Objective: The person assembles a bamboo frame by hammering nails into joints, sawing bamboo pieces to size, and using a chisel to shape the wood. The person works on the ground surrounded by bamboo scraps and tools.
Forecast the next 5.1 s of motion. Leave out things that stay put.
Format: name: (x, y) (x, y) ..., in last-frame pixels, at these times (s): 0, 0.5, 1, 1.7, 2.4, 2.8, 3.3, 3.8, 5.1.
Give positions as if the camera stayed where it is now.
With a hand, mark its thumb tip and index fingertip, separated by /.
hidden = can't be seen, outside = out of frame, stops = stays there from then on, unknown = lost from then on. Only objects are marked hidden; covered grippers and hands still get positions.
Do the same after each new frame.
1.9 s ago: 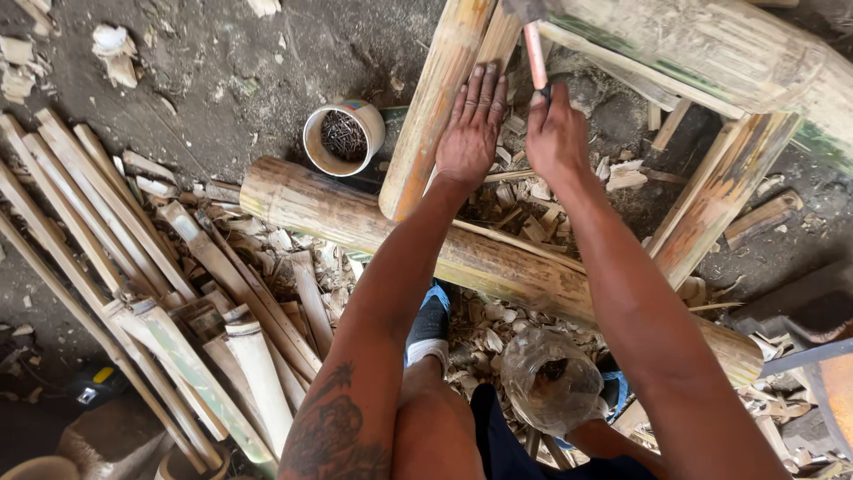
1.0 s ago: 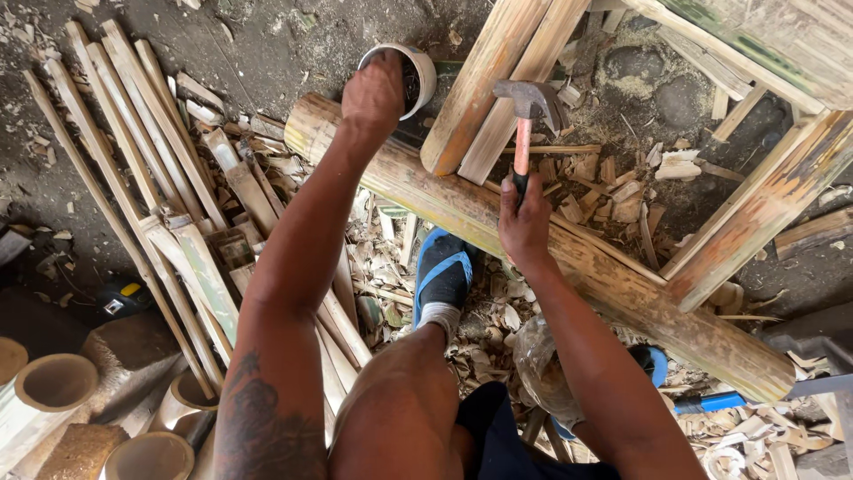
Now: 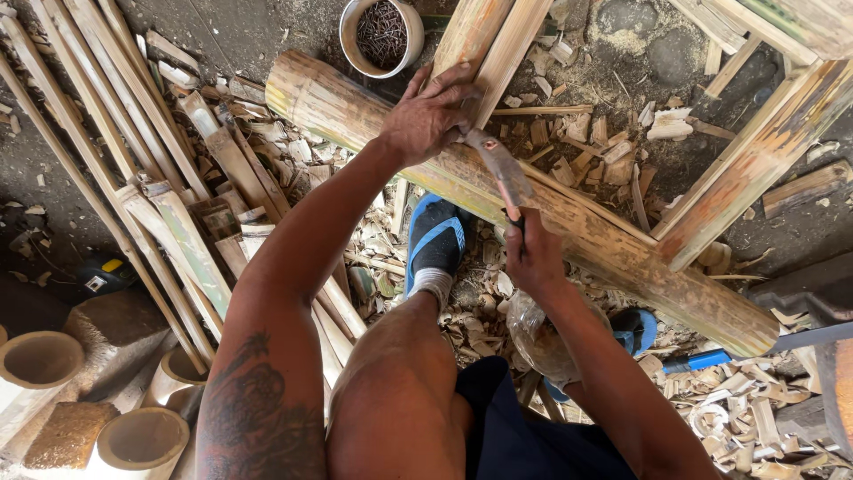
claw hammer: (508, 193) (515, 184) (500, 195) (493, 182) (509, 166) (507, 170) (507, 172) (536, 142) (552, 56)
left hand: (459, 145)/(471, 132) (449, 149)/(485, 111) (470, 99)/(513, 97) (466, 109)/(520, 80) (399, 38)/(408, 32) (387, 39)/(388, 32) (372, 39)/(368, 29) (510, 21)/(503, 3) (509, 57)/outside
right hand: (511, 224)/(515, 215) (512, 213)/(519, 216) (500, 219)/(508, 208) (497, 219)/(509, 215) (505, 205)/(516, 206) (506, 202)/(516, 202) (506, 204)/(514, 208) (532, 175)/(525, 181) (545, 103)/(549, 107)

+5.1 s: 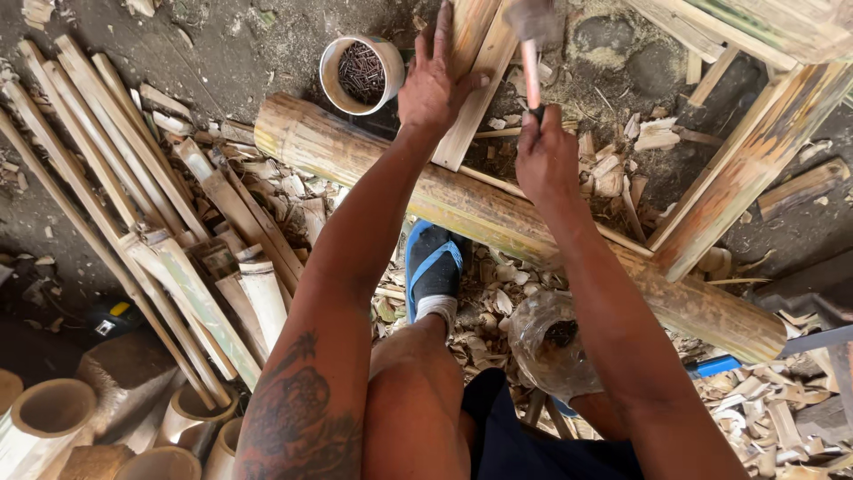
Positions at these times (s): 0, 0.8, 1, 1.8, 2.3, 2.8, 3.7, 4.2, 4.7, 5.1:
claw hammer: (530, 77) (510, 127) (421, 211) (403, 260) (402, 274) (403, 279) (425, 258) stops
flat pale bamboo slat: hidden hidden hidden hidden hidden (274, 266) (494, 131) (493, 137) (492, 135) (494, 124)
left hand: (487, 82)/(440, 2) (429, 117)/(423, 80) (333, 204)/(337, 184) (303, 312)/(264, 285) (193, 334)/(154, 327) (285, 294)/(281, 284) (507, 91)/(502, 59) (494, 141)/(515, 140) (466, 182)/(502, 155) (468, 185)/(492, 161)
right hand: (525, 126)/(530, 129) (503, 178)/(519, 173) (442, 240)/(440, 220) (389, 262)/(385, 250) (353, 273)/(348, 258) (384, 281)/(374, 268) (481, 172)/(488, 163) (482, 166)/(488, 161) (529, 157)/(524, 157) (529, 154)/(522, 155)

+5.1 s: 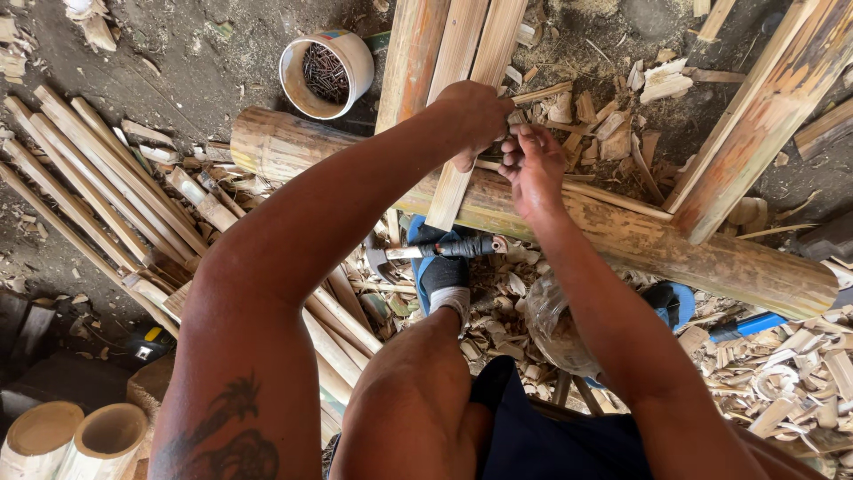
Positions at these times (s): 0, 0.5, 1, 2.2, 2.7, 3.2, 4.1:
flat pale bamboo slat: (480, 100) (670, 132) (826, 218) (847, 232) outside outside (829, 252)
blue-handled saw: hidden outside (830, 271) outside outside outside outside
left hand: (461, 171)/(484, 140) (707, 200)/(696, 154) outside (847, 268)/outside (799, 300)/(788, 281) (826, 294)/(840, 274) (775, 251)/(784, 226)
right hand: (523, 126)/(516, 129) outside (723, 309)/(741, 319) (843, 309)/outside outside outside outside

